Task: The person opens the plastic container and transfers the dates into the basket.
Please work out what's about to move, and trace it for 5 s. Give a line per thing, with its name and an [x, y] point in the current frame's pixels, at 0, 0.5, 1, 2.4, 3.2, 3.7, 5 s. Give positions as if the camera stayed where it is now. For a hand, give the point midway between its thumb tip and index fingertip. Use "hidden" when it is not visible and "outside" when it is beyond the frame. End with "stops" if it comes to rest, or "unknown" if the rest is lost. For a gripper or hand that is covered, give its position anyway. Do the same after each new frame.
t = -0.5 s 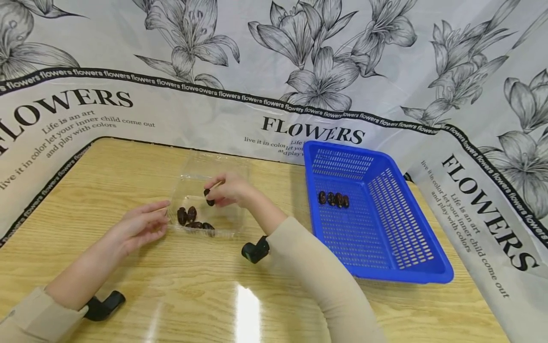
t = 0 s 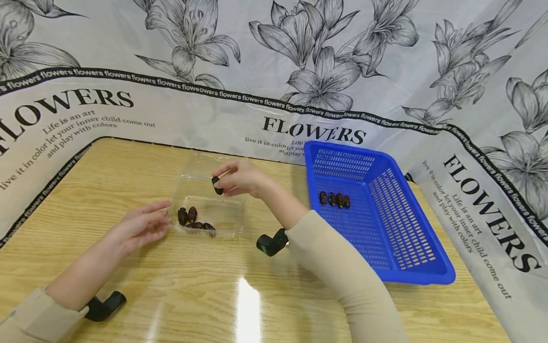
dark brown date: [218, 185] [245, 170] [283, 166] [350, 181] [355, 201] stops
right hand: [223, 182] [253, 166] [289, 161] [357, 177] [363, 198] [364, 199] [336, 161]

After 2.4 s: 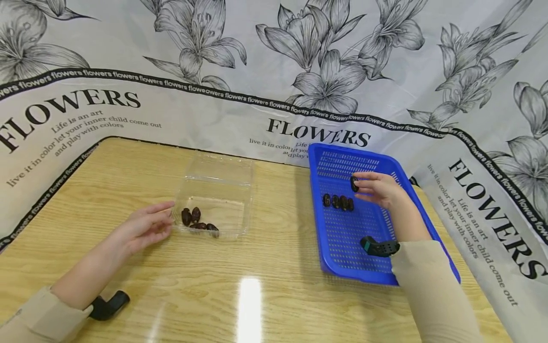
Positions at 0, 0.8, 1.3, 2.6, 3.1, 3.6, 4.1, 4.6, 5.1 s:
dark brown date: [355, 184] [359, 204] stops
right hand: [361, 180] [367, 201] [368, 202] [340, 164] [290, 161] [252, 177] [229, 199] [219, 221] [216, 225]

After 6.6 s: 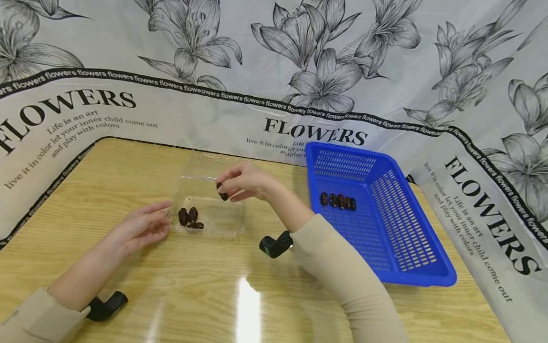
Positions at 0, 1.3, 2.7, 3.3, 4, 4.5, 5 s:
dark brown date: [222, 191] [272, 175] [325, 187] [325, 206] [327, 213] stops
right hand: [228, 187] [279, 170] [333, 181] [331, 199] [332, 209] [332, 209] [331, 192]

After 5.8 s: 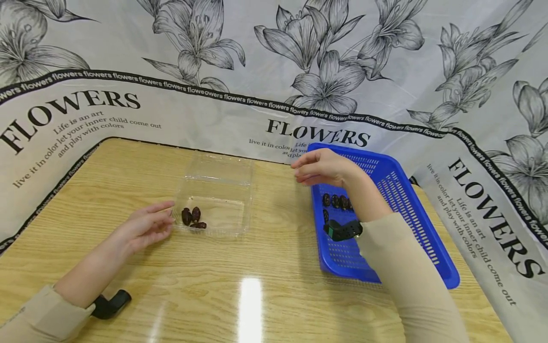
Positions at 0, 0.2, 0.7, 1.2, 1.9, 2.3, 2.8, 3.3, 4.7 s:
dark brown date: [196, 214] [196, 214] [196, 214] [196, 214] [196, 214] [194, 214] [196, 208] [204, 195] [298, 167]
right hand: [302, 171] [285, 174] [244, 192] [220, 204] [204, 212] [200, 215] [203, 209] [211, 194] [306, 166]

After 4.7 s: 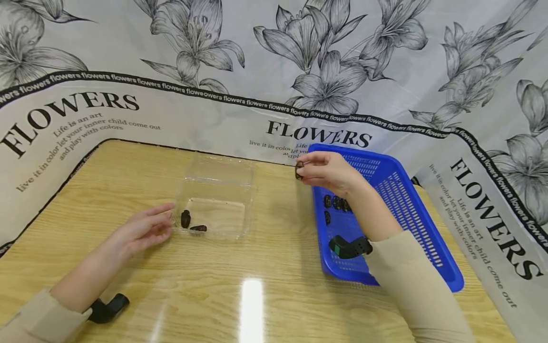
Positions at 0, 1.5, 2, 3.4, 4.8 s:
dark brown date: [299, 171] [337, 217] stops
right hand: [306, 168] [343, 213] [344, 216] [288, 175] [212, 222]

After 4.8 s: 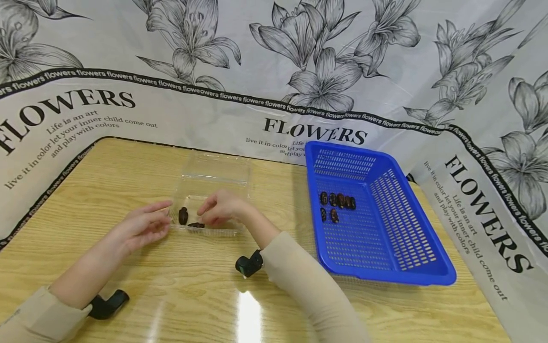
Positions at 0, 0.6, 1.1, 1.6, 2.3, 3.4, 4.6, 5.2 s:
dark brown date: [197, 225] [194, 225] [193, 224] [193, 224] [198, 212] [235, 183] [335, 186] [341, 203]
right hand: [209, 218] [202, 223] [202, 225] [202, 223] [203, 209] [242, 179] [343, 180] [347, 197]

